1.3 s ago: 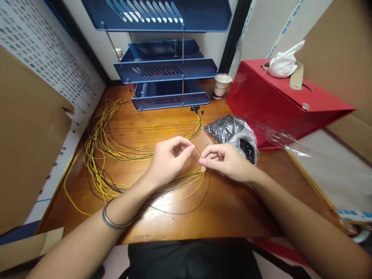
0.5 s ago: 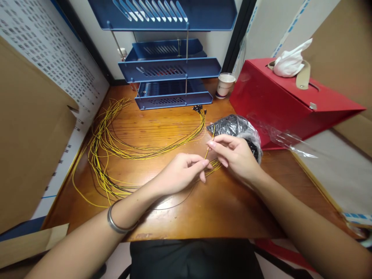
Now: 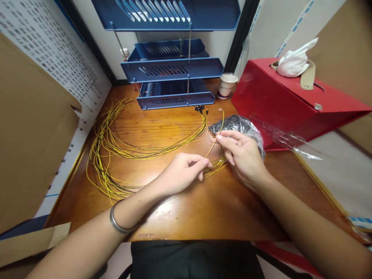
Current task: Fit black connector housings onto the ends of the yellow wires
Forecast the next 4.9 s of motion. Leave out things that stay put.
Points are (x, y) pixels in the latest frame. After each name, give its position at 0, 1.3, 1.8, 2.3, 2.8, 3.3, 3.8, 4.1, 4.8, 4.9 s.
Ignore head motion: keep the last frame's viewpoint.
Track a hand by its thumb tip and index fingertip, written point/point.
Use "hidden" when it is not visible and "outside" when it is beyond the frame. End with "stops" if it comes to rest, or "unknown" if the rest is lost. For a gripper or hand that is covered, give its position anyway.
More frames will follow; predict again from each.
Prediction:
yellow and black wire pair: (211, 148) (204, 148) (205, 149) (202, 149) (202, 147) (204, 147) (204, 150) (205, 147) stops
left hand: (210, 160)/(212, 173) (206, 156)/(203, 178) (207, 158)/(204, 182) (206, 156)/(204, 179) (204, 156)/(203, 176) (203, 158)/(198, 177) (206, 157)/(199, 176) (205, 158)/(199, 176) (202, 158)/(198, 172) (203, 158)/(198, 172)
right hand: (216, 136)/(217, 136) (201, 153)/(197, 142) (201, 154)/(197, 140) (202, 154)/(195, 146) (203, 156)/(195, 151) (204, 155)/(197, 151) (209, 149)/(202, 145) (206, 155)/(198, 151) stops

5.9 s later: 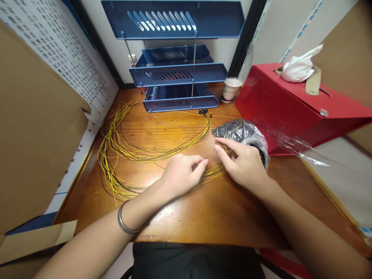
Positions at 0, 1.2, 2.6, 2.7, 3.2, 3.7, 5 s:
yellow and black wire pair: (212, 153) (214, 143) (227, 144) (228, 147) stops
left hand: (206, 162)/(201, 175) (212, 155)/(208, 176) (209, 151)/(211, 164) (211, 152)/(213, 166) (209, 154)/(207, 154) (208, 155)/(209, 158) (201, 149)/(202, 157)
right hand: (217, 148)/(213, 139) (207, 152)/(212, 151) (217, 144)/(214, 146) (211, 151)/(210, 153) (213, 149)/(213, 151) (207, 155)/(209, 156) (209, 152)/(211, 154)

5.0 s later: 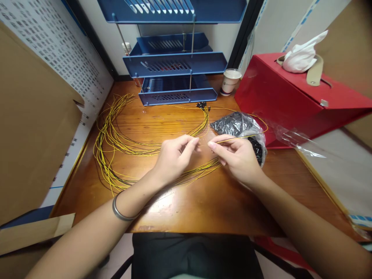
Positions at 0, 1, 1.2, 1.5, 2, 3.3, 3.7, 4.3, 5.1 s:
yellow and black wire pair: (228, 139) (226, 140) (227, 140) (228, 138) (227, 141) (227, 140) (270, 120) (300, 107) (298, 106)
left hand: (199, 142)/(200, 150) (203, 145)/(200, 155) (198, 139)/(193, 158) (203, 150)/(205, 144) (203, 148)/(202, 153) (200, 144)/(201, 150) unknown
right hand: (207, 144)/(209, 147) (205, 148)/(203, 152) (206, 146)/(206, 148) (208, 144)/(208, 147) (206, 147)/(204, 150) (204, 147)/(205, 150) (238, 118)/(240, 122) (267, 109)/(269, 110) (269, 108)/(272, 110)

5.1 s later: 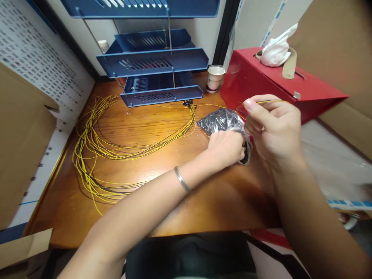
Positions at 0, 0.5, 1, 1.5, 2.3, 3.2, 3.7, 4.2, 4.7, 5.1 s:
yellow and black wire pair: (270, 101) (250, 112) (229, 125) (213, 135) (212, 139) stops
black connector housing: hidden hidden (195, 138) (187, 144) (185, 143) (184, 155) (183, 162) stops
left hand: (243, 146)/(240, 148) (231, 135)/(227, 139) (190, 143)/(193, 143) (181, 149)/(185, 146) (181, 147)/(182, 144) (187, 157)/(185, 152) (183, 149)/(184, 151) (181, 147)/(181, 152) (181, 145)/(180, 154) (183, 149)/(185, 146)
right hand: (244, 103)/(248, 105) (223, 119)/(224, 119) (204, 130)/(204, 131) (187, 140)/(192, 141) (189, 143)/(194, 146) (189, 144)/(192, 147) (187, 145)/(189, 149) stops

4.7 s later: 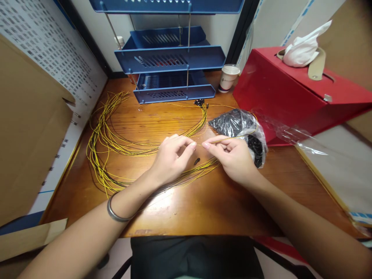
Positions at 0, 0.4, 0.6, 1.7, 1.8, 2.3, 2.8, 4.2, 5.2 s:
black connector housing: (196, 161) (196, 161) (196, 161) (196, 161) (196, 161) (196, 161) (196, 161) (196, 149) (196, 147)
left hand: (195, 144)/(193, 153) (197, 148)/(198, 145) (197, 146)/(197, 149) (196, 145)/(194, 159) (196, 145)/(193, 159) (198, 147)/(198, 152) (197, 145)/(194, 158) (199, 150)/(200, 147) (200, 150)/(201, 149)

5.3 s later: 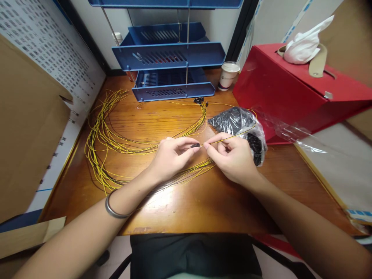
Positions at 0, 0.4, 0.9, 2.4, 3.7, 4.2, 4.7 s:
left hand: (199, 149)/(200, 147) (199, 149)/(200, 148) (198, 149)/(199, 146) (198, 148)/(200, 146) (197, 147)/(198, 144) (199, 148)/(199, 143) (193, 143)/(195, 145)
right hand: (206, 146)/(206, 149) (205, 146)/(204, 151) (206, 143)/(207, 145) (206, 143)/(224, 158) (205, 143)/(209, 149) (204, 143)/(207, 149) (207, 141)/(225, 155)

